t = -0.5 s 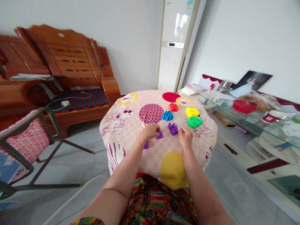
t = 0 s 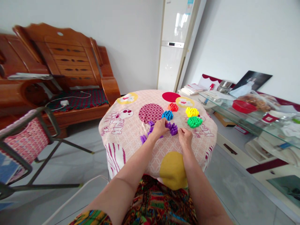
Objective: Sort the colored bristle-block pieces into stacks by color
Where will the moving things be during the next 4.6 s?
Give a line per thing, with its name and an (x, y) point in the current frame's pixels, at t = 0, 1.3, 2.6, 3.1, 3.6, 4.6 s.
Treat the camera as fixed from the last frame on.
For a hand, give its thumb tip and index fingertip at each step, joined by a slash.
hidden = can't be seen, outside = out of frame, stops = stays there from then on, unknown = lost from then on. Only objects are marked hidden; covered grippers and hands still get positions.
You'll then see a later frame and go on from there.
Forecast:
purple bristle block: (151, 129) (151, 129) (155, 130) (166, 126) (166, 127) hidden
purple bristle block: (151, 124) (151, 124) (151, 124) (151, 124) (152, 125) (165, 127)
left hand: (167, 129)/(167, 125) (166, 131)/(169, 126) (153, 132)/(157, 128) (165, 129)/(168, 124) (153, 127)/(152, 126) (163, 131)/(167, 127)

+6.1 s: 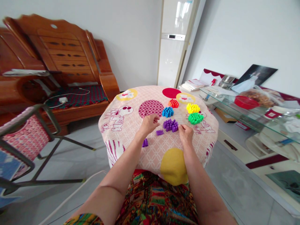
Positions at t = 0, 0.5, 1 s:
purple bristle block: (160, 133) (161, 132) (168, 129)
left hand: (159, 125)/(160, 121) (160, 133)/(159, 133) (169, 133)/(169, 131)

